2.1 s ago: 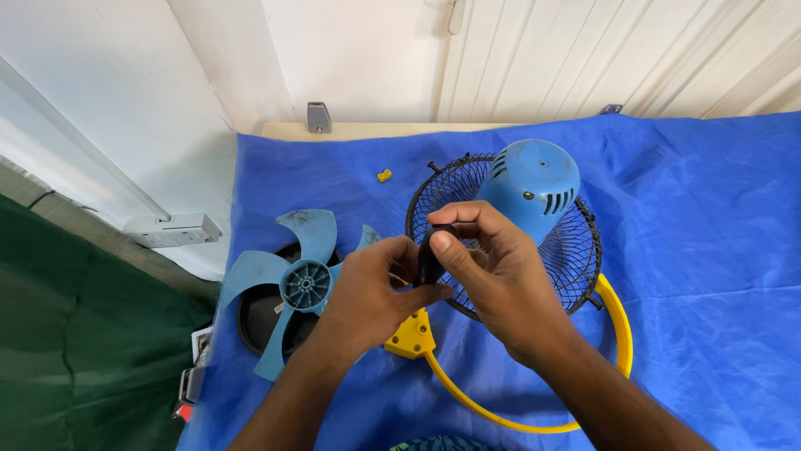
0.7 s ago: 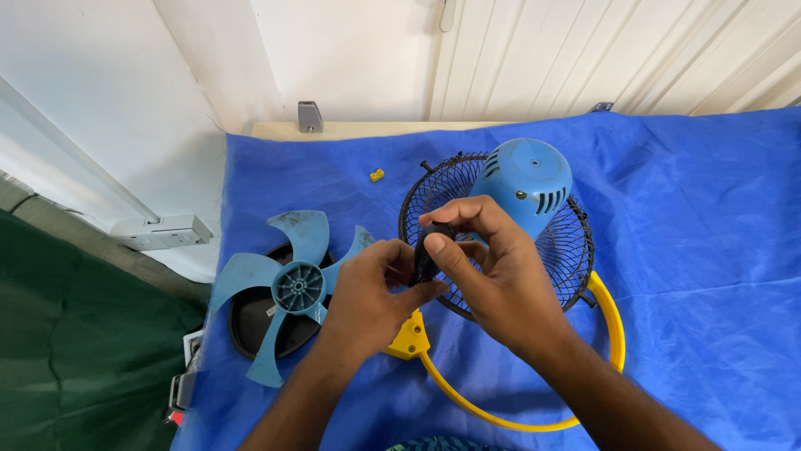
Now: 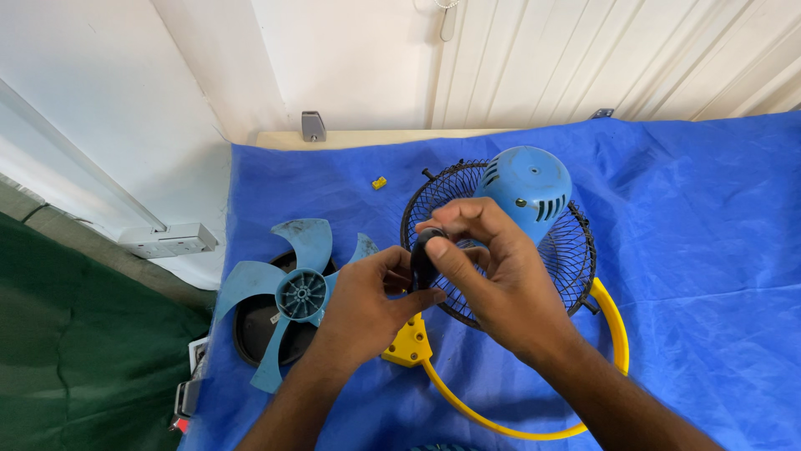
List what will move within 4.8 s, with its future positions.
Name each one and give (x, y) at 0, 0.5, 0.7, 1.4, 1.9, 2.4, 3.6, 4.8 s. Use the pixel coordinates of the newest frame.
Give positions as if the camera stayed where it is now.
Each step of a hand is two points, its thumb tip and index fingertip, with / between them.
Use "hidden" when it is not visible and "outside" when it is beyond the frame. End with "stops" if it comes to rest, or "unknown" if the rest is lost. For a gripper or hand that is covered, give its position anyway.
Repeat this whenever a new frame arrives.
left hand: (440, 297)/(422, 283) (435, 303)/(432, 282) (441, 299)/(426, 282) (440, 300)/(423, 286) (436, 302)/(432, 285) (444, 304)/(427, 282) (436, 302)/(423, 283) (433, 299)/(437, 277)
right hand: (437, 247)/(436, 222) (441, 249)/(426, 233) (437, 250)/(418, 233) (433, 256)/(419, 238) (439, 252)/(434, 237) (429, 254)/(418, 233) (438, 240)/(422, 234) (446, 238)/(427, 222)

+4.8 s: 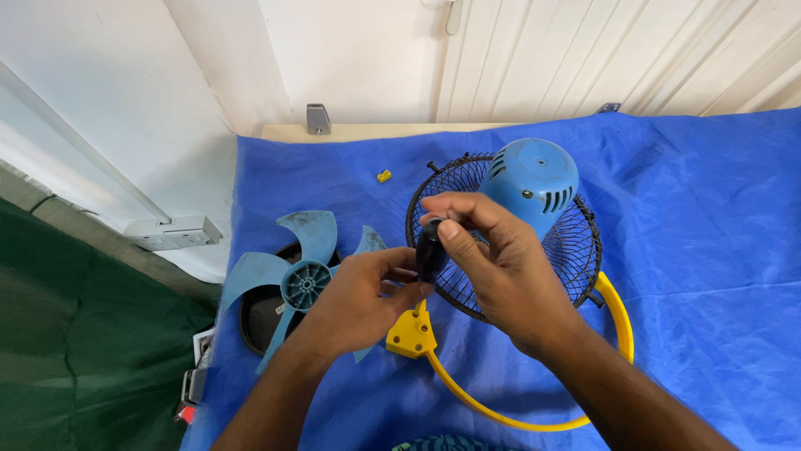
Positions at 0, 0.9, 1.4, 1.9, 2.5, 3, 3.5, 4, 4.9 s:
black-handled screwdriver: (429, 256) (430, 262) (434, 254) (439, 255) (469, 296) (455, 334) (461, 329) (470, 317) (479, 312)
yellow curved fan stand: (558, 427) (558, 427) (558, 427) (558, 427) (558, 427) (548, 424) (557, 400) (555, 411) (545, 400)
left hand: (434, 290)/(439, 268) (439, 300)/(428, 279) (435, 292)/(433, 273) (438, 295)/(432, 277) (388, 357)/(398, 282) (404, 355)/(401, 306) (410, 341)/(405, 292) (420, 355)/(412, 296) (414, 375)/(412, 318)
right hand: (446, 229)/(428, 213) (446, 247)/(436, 228) (447, 255)/(440, 211) (460, 252)/(450, 212) (469, 248)/(449, 224) (427, 364)/(442, 329) (437, 361)/(431, 298) (445, 338)/(443, 310) (524, 250)/(494, 267)

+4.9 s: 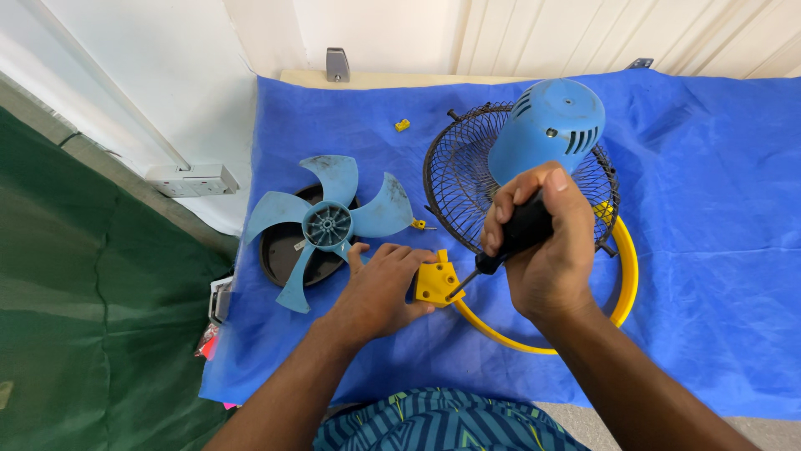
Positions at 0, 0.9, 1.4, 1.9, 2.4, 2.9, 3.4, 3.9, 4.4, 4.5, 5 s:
black-handled screwdriver: (507, 242) (485, 246) (483, 248) (498, 250) (506, 263) (507, 267) (505, 267) (496, 261) (496, 256) (498, 257) (501, 263)
left hand: (428, 314)/(430, 260) (454, 283)/(478, 239) (474, 294)/(468, 259) (474, 289)/(475, 266) (483, 300)/(500, 275) (489, 302)/(494, 273) (492, 301)/(501, 268) (500, 303)/(481, 275) (495, 295)/(488, 275) (500, 298)/(487, 275) (498, 304)/(497, 279)
right hand: (562, 177)/(525, 199) (521, 204)/(481, 216) (508, 223)/(500, 213) (536, 221)/(500, 206) (537, 234)/(506, 235) (543, 246)/(524, 228) (532, 238)/(501, 242) (521, 256)/(501, 235) (523, 244)/(494, 234) (518, 249)/(496, 222) (528, 239)/(500, 234)

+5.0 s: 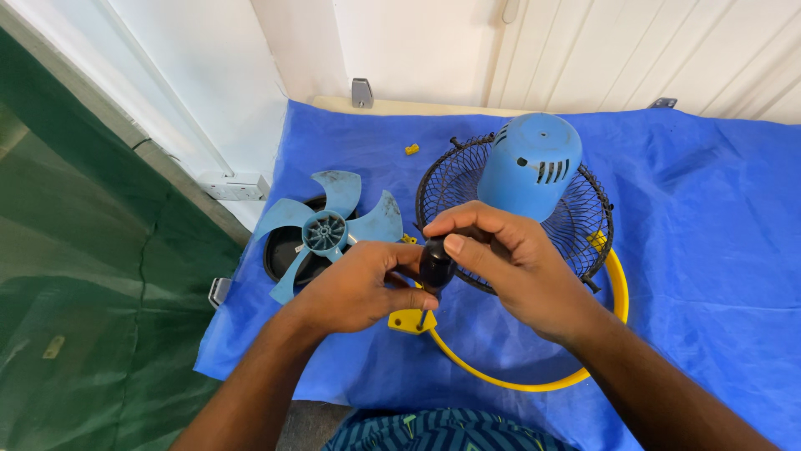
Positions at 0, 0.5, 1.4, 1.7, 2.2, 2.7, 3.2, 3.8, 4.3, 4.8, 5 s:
black-handled screwdriver: (434, 267) (433, 268) (434, 266) (434, 263) (427, 261) (427, 261) (426, 256) stops
left hand: (434, 309)/(439, 285) (435, 310)/(438, 282) (425, 298)/(439, 272) (429, 300)/(437, 257) (428, 298)/(429, 278) (425, 296)/(436, 276) (435, 294)/(430, 268) (439, 294)/(434, 266) (434, 293)/(441, 268) (442, 292)/(435, 269) (440, 301)/(439, 267)
right hand: (450, 243)/(430, 238) (441, 271)/(424, 238) (455, 255)/(424, 238) (445, 262)/(414, 238) (446, 253)/(425, 234) (440, 256)/(413, 236) (446, 253)/(425, 229) (441, 257)/(429, 232) (444, 250)/(419, 230) (438, 249)/(430, 224) (443, 248)/(427, 226)

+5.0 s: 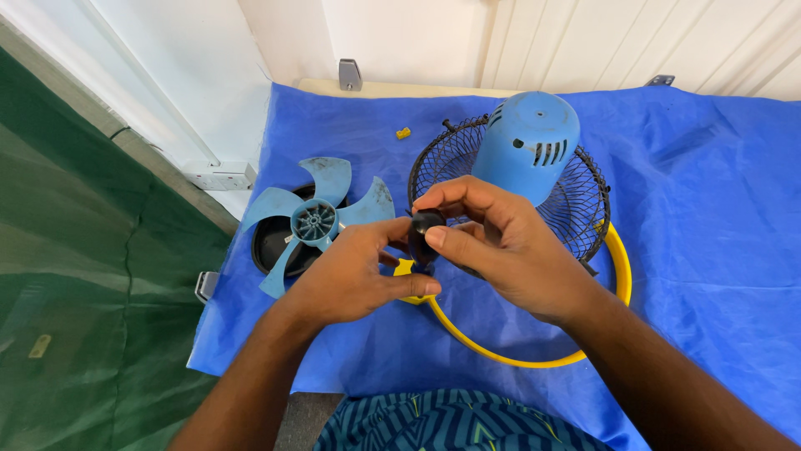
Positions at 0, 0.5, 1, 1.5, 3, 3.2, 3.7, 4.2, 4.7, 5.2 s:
black-handled screwdriver: (424, 239) (422, 239) (426, 248) (423, 251) (421, 251) (418, 250) (414, 247) (423, 244) (420, 240) (402, 225)
left hand: (435, 290)/(434, 255) (431, 284)/(420, 259) (424, 283)/(430, 263) (428, 290)/(424, 255) (427, 291)/(428, 269) (427, 291)/(430, 263) (433, 291)/(423, 255) (430, 283)/(426, 263) (438, 286)/(428, 243) (419, 256)/(415, 230)
right hand: (437, 236)/(421, 213) (431, 235)/(420, 210) (440, 236)/(415, 220) (433, 241)/(420, 224) (426, 257)/(406, 220) (419, 259)/(413, 232) (425, 255)/(402, 224) (439, 239)/(421, 215) (439, 236)/(405, 208) (457, 234)/(450, 186)

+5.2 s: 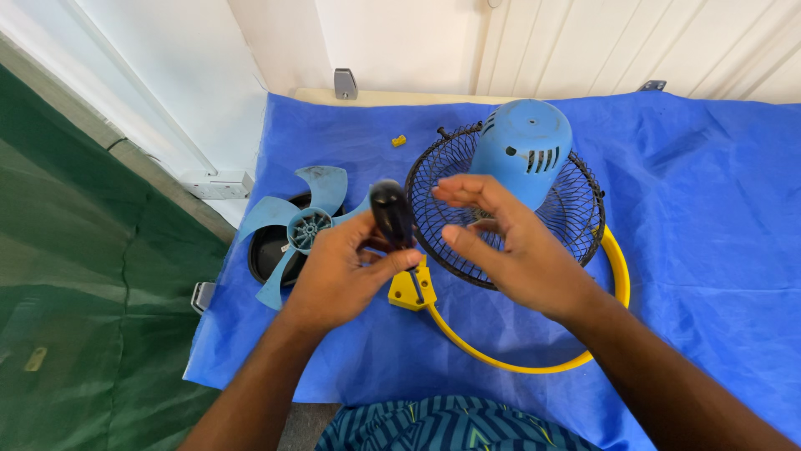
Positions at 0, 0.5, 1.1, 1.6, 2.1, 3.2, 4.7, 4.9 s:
black-handled screwdriver: (397, 228) (372, 221) (369, 216) (380, 247) (389, 250) (385, 258) (451, 189) (455, 197)
yellow curved fan stand: (547, 370) (547, 370) (547, 370) (547, 370) (597, 347) (587, 258) (548, 278) (548, 278)
blue fan motor with black wire grille: (514, 170) (513, 173) (520, 146) (527, 145) stops
left hand: (414, 259)/(410, 233) (386, 226)/(387, 224) (385, 213)/(384, 218) (388, 269)/(372, 252) (408, 293)/(387, 255) (403, 262)/(399, 291) (447, 224)/(457, 186) (430, 248)/(440, 214)
right hand: (451, 236)/(444, 189) (464, 287)/(445, 222) (471, 250)/(455, 190) (456, 265)/(463, 233) (467, 328)/(464, 311) (484, 264)/(470, 252) (453, 193)/(461, 126) (454, 196)/(457, 127)

